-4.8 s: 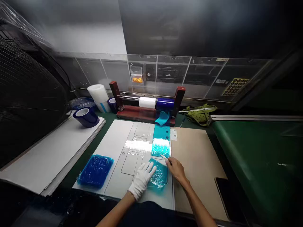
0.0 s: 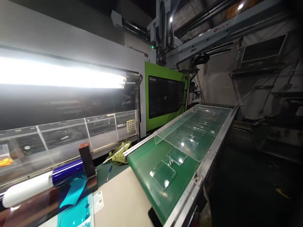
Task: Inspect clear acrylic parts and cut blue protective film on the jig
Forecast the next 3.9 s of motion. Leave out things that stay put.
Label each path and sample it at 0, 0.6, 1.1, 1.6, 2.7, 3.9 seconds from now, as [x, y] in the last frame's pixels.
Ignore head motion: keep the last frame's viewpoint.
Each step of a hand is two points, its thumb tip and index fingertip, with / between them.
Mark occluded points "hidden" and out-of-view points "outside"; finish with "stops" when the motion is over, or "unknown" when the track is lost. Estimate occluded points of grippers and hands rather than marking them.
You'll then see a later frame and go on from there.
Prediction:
clear acrylic panel: [162, 175] [163, 176] [96, 176] outside hidden hidden
clear acrylic panel: [178, 155] [179, 157] [133, 155] [70, 121] outside outside
clear plastic sprue: [170, 164] [171, 164] [114, 162] [3, 141] hidden hidden

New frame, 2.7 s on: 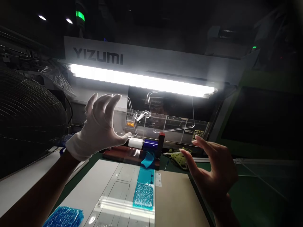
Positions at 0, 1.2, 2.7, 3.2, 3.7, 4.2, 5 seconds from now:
clear acrylic panel: [121, 117] [114, 220] [125, 216] [131, 224] [127, 204] outside outside
clear acrylic panel: [171, 113] [159, 224] [163, 215] [165, 216] [165, 209] [165, 205] [164, 205]
clear plastic sprue: [142, 116] [138, 205] [144, 206] [147, 205] [148, 199] [152, 196] [157, 193]
left hand: [132, 134]/[120, 97] [110, 219]/[130, 175] outside/[137, 186] outside/[137, 182] [131, 207]/[131, 176] outside/[129, 194] outside/[161, 203]
right hand: [183, 150]/[194, 139] outside/[167, 183] outside/[163, 183] outside/[166, 184] [165, 225]/[167, 184] [166, 210]/[167, 198] outside

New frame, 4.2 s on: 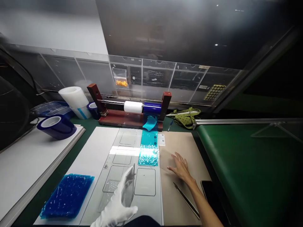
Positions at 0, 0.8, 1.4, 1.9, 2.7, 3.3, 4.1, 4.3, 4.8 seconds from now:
slim metal knife: [186, 199] outside outside outside [184, 200] stops
clear acrylic panel: [128, 188] outside outside outside [146, 222] [131, 197] [124, 170] [119, 170] [119, 174]
clear plastic sprue: [157, 163] [161, 154] [161, 154] [161, 154] hidden hidden hidden hidden hidden
left hand: [138, 210]/[130, 169] outside/[173, 197] outside outside [136, 200]/[164, 211] [108, 208]/[132, 205] outside/[102, 225] [92, 221]/[105, 214] [91, 220]/[106, 212]
right hand: [171, 168]/[172, 157] outside outside outside [173, 217]/[177, 187] [125, 204]/[132, 173] [120, 174]/[119, 157] [117, 173]/[119, 156] [154, 151]/[158, 150]

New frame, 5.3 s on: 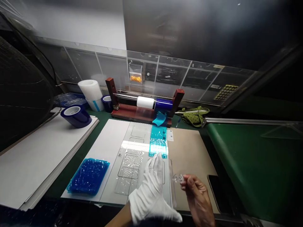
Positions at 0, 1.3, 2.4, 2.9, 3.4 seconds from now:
slim metal knife: [191, 190] [191, 190] [191, 190] [187, 181] hidden
clear acrylic panel: [166, 185] [192, 192] [169, 194] [168, 214] outside
clear plastic sprue: [178, 179] [219, 196] hidden hidden hidden
left hand: [178, 222]/[157, 157] [212, 222]/[206, 171] [167, 177]/[187, 186] outside/[178, 187] [161, 215]/[177, 194]
right hand: [189, 179]/[184, 179] [226, 194]/[216, 200] outside [194, 185]/[191, 185] unknown

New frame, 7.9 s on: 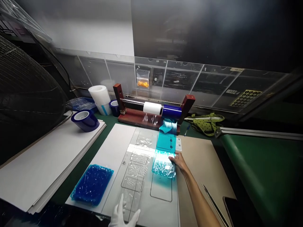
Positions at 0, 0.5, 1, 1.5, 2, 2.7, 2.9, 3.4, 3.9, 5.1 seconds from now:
slim metal knife: [214, 203] [214, 203] [208, 194] [169, 193] [139, 175] [167, 186] [158, 206] [153, 213] [146, 214] outside
clear acrylic panel: [133, 188] [133, 188] [133, 188] [133, 188] [133, 188] [133, 188] [133, 188] [130, 201] [125, 203] [161, 172]
left hand: [134, 207]/[122, 195] outside [157, 226]/outside [122, 209]/[124, 204] [113, 189]/[125, 179] [114, 191]/[122, 181] [116, 210]/[119, 197] [119, 212]/[122, 200] [120, 207]/[121, 195] [161, 168]/[158, 165]

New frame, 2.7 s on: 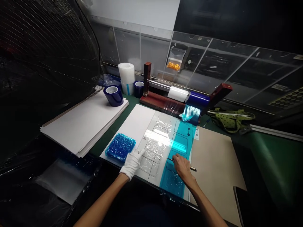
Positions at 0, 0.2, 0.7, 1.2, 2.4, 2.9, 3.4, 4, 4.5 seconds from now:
slim metal knife: [182, 164] [172, 177] [167, 181] [162, 180] [215, 204] [215, 194] [174, 143] [169, 137] [181, 151]
clear acrylic panel: [150, 166] [150, 166] [148, 168] [143, 168] [175, 153] [178, 150] stops
left hand: [138, 156]/[144, 151] [140, 169]/[143, 162] [142, 172]/[144, 164] [142, 168]/[144, 161] [181, 148]/[178, 145] [167, 138]/[164, 133] [151, 136]/[151, 131] [146, 136]/[152, 134] [149, 138]/[147, 135]
right hand: [176, 159]/[173, 163] [171, 174]/[170, 176] [168, 181]/[167, 183] [162, 181]/[162, 185] [222, 209]/[216, 208] [220, 197]/[216, 197] [171, 138]/[168, 141] [166, 133]/[163, 136] [177, 145]/[176, 147]

